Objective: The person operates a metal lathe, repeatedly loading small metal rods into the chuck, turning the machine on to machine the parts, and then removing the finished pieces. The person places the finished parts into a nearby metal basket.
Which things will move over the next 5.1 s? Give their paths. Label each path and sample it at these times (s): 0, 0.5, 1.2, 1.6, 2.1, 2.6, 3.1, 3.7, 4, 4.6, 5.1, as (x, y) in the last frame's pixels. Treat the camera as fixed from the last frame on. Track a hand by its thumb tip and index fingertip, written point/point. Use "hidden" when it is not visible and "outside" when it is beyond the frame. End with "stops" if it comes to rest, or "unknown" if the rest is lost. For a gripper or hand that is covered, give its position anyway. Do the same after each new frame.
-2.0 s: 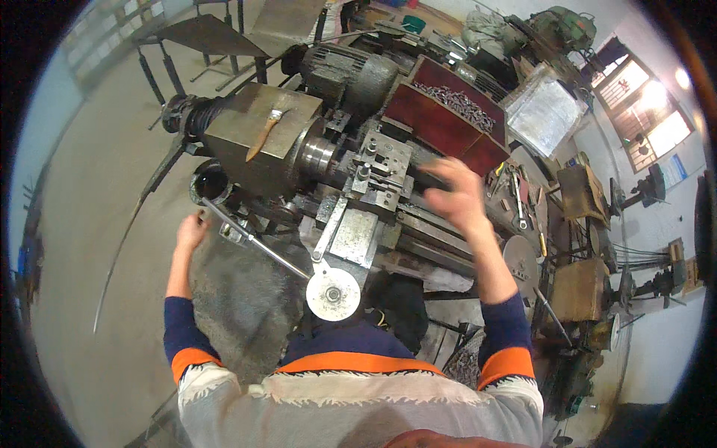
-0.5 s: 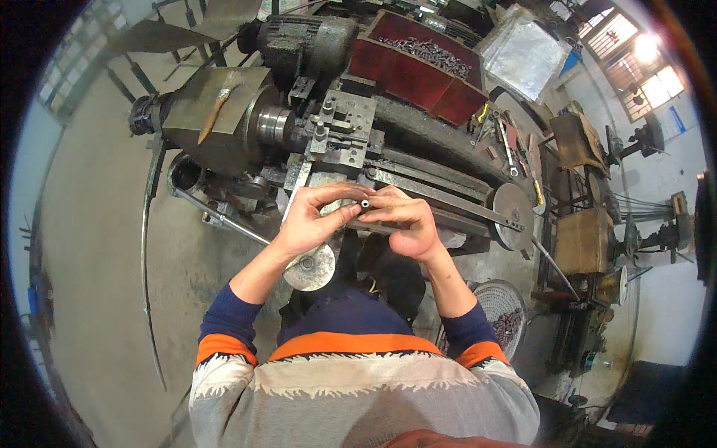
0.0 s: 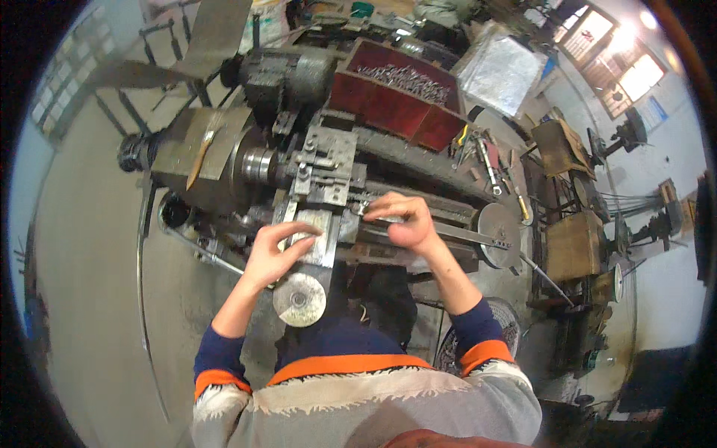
small metal rod piece: hidden hidden hidden hidden (469, 298) (366, 246) (293, 218) (282, 171) (283, 171) (290, 170) (291, 168)
long steel chuck lever: (140, 274) (140, 274) (140, 274) (140, 274) (140, 274) (140, 274) (140, 274) (138, 296) (137, 293) (103, 264) (114, 254)
left hand: (310, 242)/(315, 234) (263, 248)/(260, 234) (243, 241)/(243, 229) (241, 240)/(240, 229) (259, 233)/(259, 220) (368, 251)/(358, 253) (288, 231)/(288, 225) (137, 317)/(129, 304) (149, 324)/(141, 313) (98, 285)/(96, 278) (208, 249)/(203, 249)
right hand: (388, 229)/(371, 214) (409, 170)/(404, 147) (476, 336)/(478, 334) (467, 347)/(469, 342) (465, 311)/(466, 292) (389, 280)/(368, 255) (327, 226)/(304, 223) (297, 177)/(289, 170) (290, 172)/(293, 165) (300, 175)/(301, 169) (426, 202)/(414, 184)

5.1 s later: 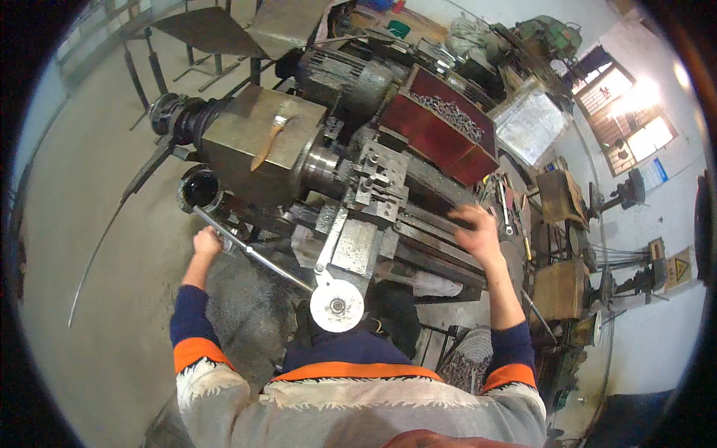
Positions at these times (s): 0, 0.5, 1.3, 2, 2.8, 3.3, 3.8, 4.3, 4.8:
chrome feed lever with bright disc: (260, 258) (260, 258) (255, 261) (254, 260) (243, 307) (246, 303) (249, 312) stops
steel feed lever with dark disc: (539, 317) (534, 310) (509, 328) (507, 328) (514, 331) (509, 328) (526, 317) (535, 320) (537, 318)
steel tool post carriage: (379, 183) (379, 183) (374, 180) (378, 182) (380, 197) (379, 193) (389, 200) (379, 203) (379, 203)
left hand: (219, 237)/(213, 235) (193, 232)/(188, 226) (205, 203)/(206, 206) (204, 202)/(206, 207) (164, 293)/(159, 286) (163, 286)/(156, 276) (162, 302)/(161, 299) (182, 255)/(174, 249) (229, 229)/(221, 233)
right hand: (462, 232)/(454, 214) (527, 305)/(532, 293) (504, 338)/(508, 340) (502, 338)/(505, 340) (511, 332)/(516, 338) (505, 339)/(509, 343) (523, 316)/(528, 318) (518, 315)/(531, 309) (499, 326)/(503, 321)

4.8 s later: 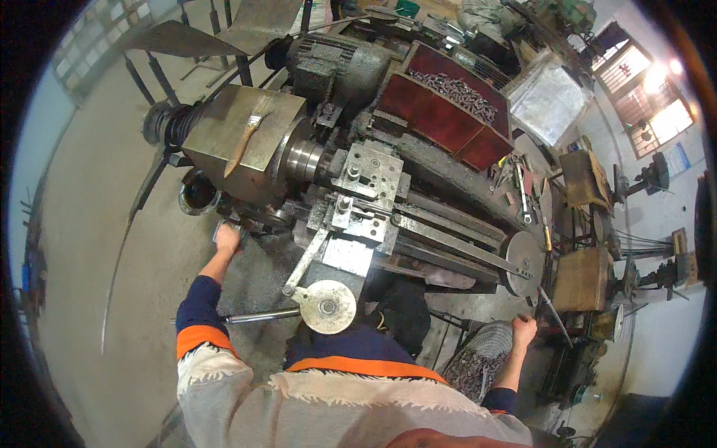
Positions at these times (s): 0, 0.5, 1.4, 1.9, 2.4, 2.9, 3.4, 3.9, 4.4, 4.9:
small metal rod piece: hidden hidden (315, 181) (344, 206) (331, 163) (322, 165) (333, 166) (337, 168) (337, 168) hidden
long steel chuck lever: (127, 228) (127, 228) (127, 228) (127, 228) (162, 217) (158, 247) (125, 223) stops
steel feed lever with dark disc: (553, 314) (553, 314) (553, 314) (553, 314) (553, 314) (553, 314) (553, 314) (553, 314) (553, 308) (532, 323)
left hand: (236, 226)/(229, 229) (204, 227)/(201, 218) (200, 231)/(209, 228) (345, 209)/(344, 226) (172, 213)/(164, 207) (159, 282)/(151, 283) (113, 245)/(110, 238) (222, 237)/(221, 230) (181, 275)/(175, 267) (171, 289)/(172, 287)
right hand: (516, 320)/(520, 316) (482, 202)/(479, 181) (346, 212)/(319, 195) (352, 244)/(346, 234) (343, 170)/(337, 161) (331, 174)/(326, 167) (336, 172)/(337, 168) (482, 225)/(477, 209) (546, 302)/(552, 293) (528, 331)/(533, 329)

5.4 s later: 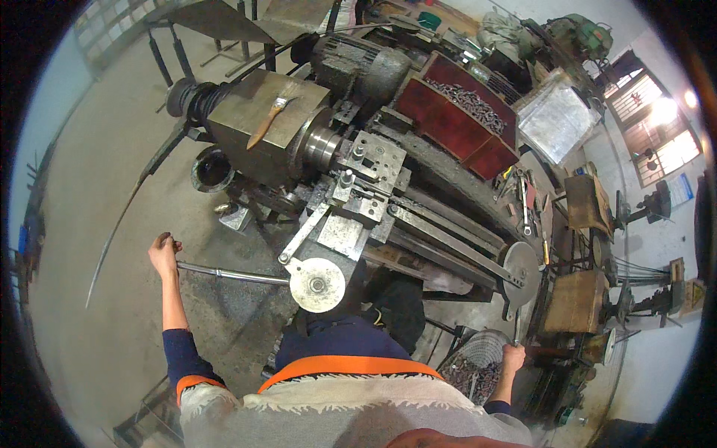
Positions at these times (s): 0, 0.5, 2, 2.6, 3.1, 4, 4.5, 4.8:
long steel chuck lever: (134, 194) (134, 194) (134, 194) (134, 194) (134, 194) (136, 188) (164, 214) (162, 224)
chrome feed lever with bright disc: (234, 274) (235, 273) (267, 237) (258, 238) stops
steel feed lever with dark disc: (516, 337) (518, 333) (532, 331) (547, 329) stops
steel tool post carriage: (369, 177) (369, 175) (378, 164) (384, 165) stops
left hand: (168, 238)/(169, 233) (163, 241)/(163, 238) (212, 181)/(207, 182) (207, 199)/(204, 200) (241, 211)/(232, 212) (135, 188)/(130, 181) (172, 238)/(156, 233) (255, 217)/(256, 200)
right hand: (510, 346)/(513, 347) (514, 342)/(517, 349) (530, 334)/(534, 337) (518, 331)/(536, 323) (509, 324)/(513, 318) (345, 166)/(344, 158) (345, 162)/(343, 153) (388, 259)/(372, 223)

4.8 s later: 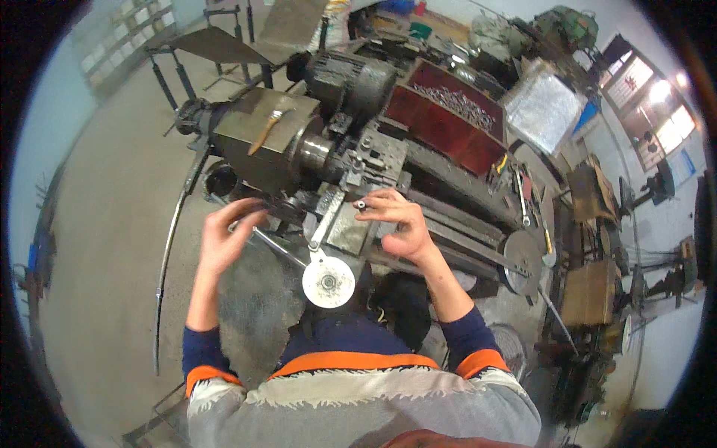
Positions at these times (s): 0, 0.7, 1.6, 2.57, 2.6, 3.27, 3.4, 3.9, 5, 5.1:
small metal rod piece: (361, 205) (394, 221) hidden hidden hidden hidden hidden hidden hidden hidden
small metal rod piece: hidden hidden hidden hidden hidden (393, 253) (389, 251) (365, 231) (331, 161) (330, 159)
left hand: (257, 217)/(258, 203) (386, 231)/(396, 219) (270, 217)/(267, 202) (282, 228)/(284, 215) (282, 229)/(285, 217) (392, 245)/(386, 257) (387, 245)/(380, 258) (361, 233)/(354, 234) (174, 277)/(167, 271) (169, 274)/(164, 270)
right hand: (378, 245)/(362, 215) (412, 259)/(392, 237) (493, 278)/(498, 263) (494, 355)/(498, 355) (497, 352)/(500, 353) (397, 278)/(393, 261) (393, 278)/(387, 261) (384, 255)/(367, 244) (339, 165)/(339, 160) (337, 162)/(339, 157)

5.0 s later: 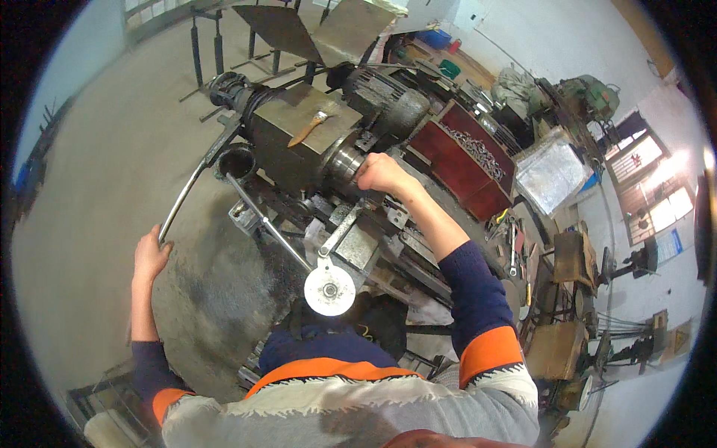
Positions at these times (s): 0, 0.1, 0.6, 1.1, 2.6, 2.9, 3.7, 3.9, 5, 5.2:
long steel chuck lever: (177, 205) (178, 203) (141, 172) (157, 164) stops
chrome feed lever with bright disc: (273, 230) (273, 230) (273, 230) (273, 230) (269, 237) (267, 237) (238, 257) (229, 274) (220, 280) (222, 284)
steel feed lever with dark disc: (524, 367) (524, 367) (524, 367) (524, 367) (494, 376) (493, 375) (510, 373) (499, 377) (520, 362) (519, 364)
steel tool post carriage: (396, 192) (396, 192) (396, 192) (396, 192) (383, 192) (380, 191) (373, 199) (370, 206) (362, 207) (362, 208)
left hand: (168, 245)/(160, 237) (162, 241)/(157, 235) (124, 183)/(123, 181) (241, 217)/(237, 209) (236, 182)/(234, 177) (233, 181)/(233, 179) (189, 221)/(185, 216) (173, 244)/(167, 238) (167, 253)/(166, 254) (182, 227)/(179, 221)
right hand: (363, 182)/(363, 177) (362, 179)/(364, 174) (367, 187)/(365, 180) (432, 214)/(429, 197) (487, 383)/(492, 385) (486, 382)/(491, 384) (507, 371)/(512, 375) (496, 381)/(497, 387) (520, 360)/(522, 362) (515, 360)/(522, 361)

